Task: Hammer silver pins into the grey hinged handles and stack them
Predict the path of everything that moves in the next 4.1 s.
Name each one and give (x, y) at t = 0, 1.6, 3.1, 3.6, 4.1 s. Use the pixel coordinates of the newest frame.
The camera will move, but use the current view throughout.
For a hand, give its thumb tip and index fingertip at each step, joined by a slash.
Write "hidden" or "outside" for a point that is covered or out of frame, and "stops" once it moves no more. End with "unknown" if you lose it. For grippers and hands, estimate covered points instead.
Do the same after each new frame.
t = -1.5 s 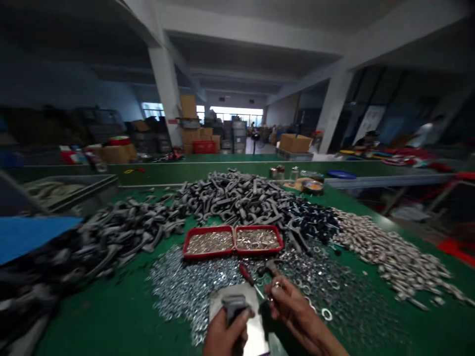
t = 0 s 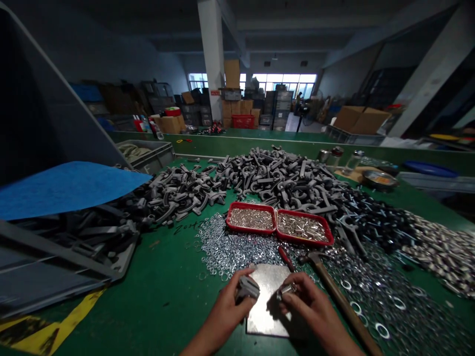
grey handle half with short crossbar: (248, 289) hidden (263, 292) (280, 282) (275, 280)
silver coil spring: (286, 291) (236, 296) (253, 280) (270, 267) (263, 265)
right hand: (284, 293)/(284, 289) (235, 287)/(234, 295) (275, 310)/(266, 294) (308, 292)/(299, 274) (412, 261)/(410, 266)

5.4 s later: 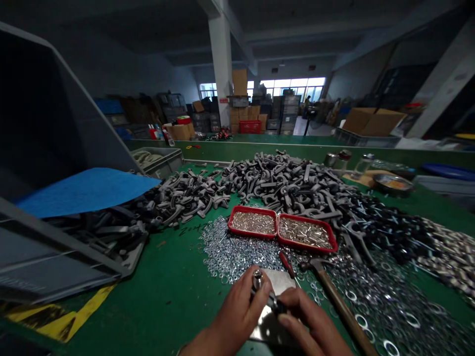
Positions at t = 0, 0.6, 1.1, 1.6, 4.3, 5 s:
grey handle half with short crossbar: (266, 297) (254, 298) (249, 306) (250, 310) (280, 292) (269, 294)
silver coil spring: (258, 280) (250, 281) (245, 285) (246, 291) (286, 291) (280, 289)
adjusting screw with black knob: (279, 307) (264, 304) (263, 311) (262, 314) hidden (270, 307)
wooden-handled claw hammer: (338, 302) (338, 302) (338, 302) (338, 302) (339, 291) (319, 309)
left hand: (266, 284)/(270, 293) (258, 285)/(260, 291) (255, 287)/(255, 297) (254, 294)/(255, 302) (297, 229)/(298, 231) (264, 274)/(263, 281)
right hand: (286, 319)/(279, 313) (270, 304)/(269, 317) (261, 319)/(263, 323) (256, 332)/(260, 329) (352, 323)/(337, 308) (333, 335)/(328, 319)

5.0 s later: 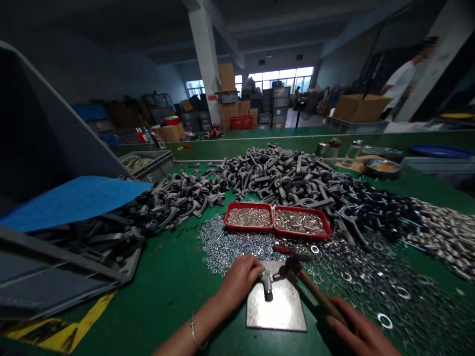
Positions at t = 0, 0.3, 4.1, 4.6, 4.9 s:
grey handle half with short crossbar: (266, 284) (267, 284) (267, 330) (272, 337) (272, 338)
grey handle half with curved hook: hidden hidden (247, 321) (255, 312) (260, 317)
silver coil spring: (277, 278) (278, 277) (267, 293) (271, 300) (274, 305)
left hand: (261, 266)/(261, 272) (266, 266)/(266, 272) (251, 297)/(257, 305) (261, 302)/(266, 306) unknown
right hand: (329, 315)/(324, 301) (328, 316)/(320, 305) (266, 303)/(266, 307) (269, 310)/(268, 318) (271, 317)/(268, 323)

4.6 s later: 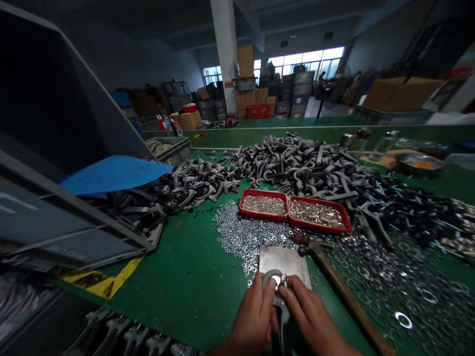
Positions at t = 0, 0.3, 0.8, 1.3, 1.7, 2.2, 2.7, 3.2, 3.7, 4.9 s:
grey handle half with short crossbar: (283, 314) (284, 315) (295, 321) (286, 290) (286, 290) (286, 290) (286, 290) (291, 288) (291, 283) (257, 277)
grey handle half with curved hook: (267, 291) (272, 295) (282, 304) (273, 275) (273, 275) (273, 275) (277, 269) (278, 269) (280, 266) (293, 280)
silver coil spring: (284, 282) (287, 287) (295, 300) (290, 270) (290, 270) (290, 270) (290, 270) (291, 271) (293, 268) (283, 261)
wooden-handled claw hammer: (340, 287) (340, 287) (340, 287) (340, 287) (340, 287) hidden hidden hidden (337, 269) hidden
silver pin: hidden hidden hidden hidden hidden (289, 228) (281, 277) hidden hidden hidden
right hand: (283, 290)/(280, 297) (285, 295)/(281, 301) (287, 302)/(281, 284) (321, 216)/(318, 220) (308, 208)/(308, 209) (307, 241)/(302, 245) (295, 255)/(297, 264) (302, 263)/(298, 260) (330, 275)/(327, 273) (304, 241)/(301, 243)

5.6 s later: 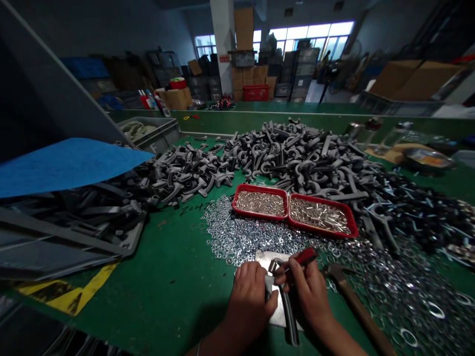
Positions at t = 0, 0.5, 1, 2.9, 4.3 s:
grey handle half with short crossbar: (267, 286) (265, 285) (268, 295) hidden (268, 296)
grey handle half with curved hook: (286, 300) (284, 297) (287, 315) (285, 264) (289, 305)
red-handled screwdriver: (298, 260) (298, 264) (286, 266) hidden (317, 281)
left hand: (270, 287)/(269, 278) (266, 298)/(268, 280) (263, 284)/(266, 278) (249, 214)/(250, 210) (267, 280)/(268, 284)
right hand: (292, 261)/(291, 263) (289, 264)/(288, 266) (276, 270)/(278, 270) (278, 217)/(279, 219) (286, 293)/(276, 285)

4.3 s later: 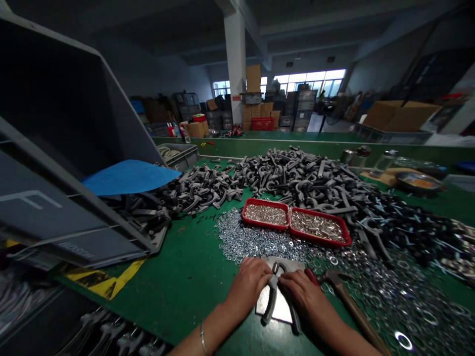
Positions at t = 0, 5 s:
left hand: (270, 275)/(271, 279) (275, 257)/(276, 264)

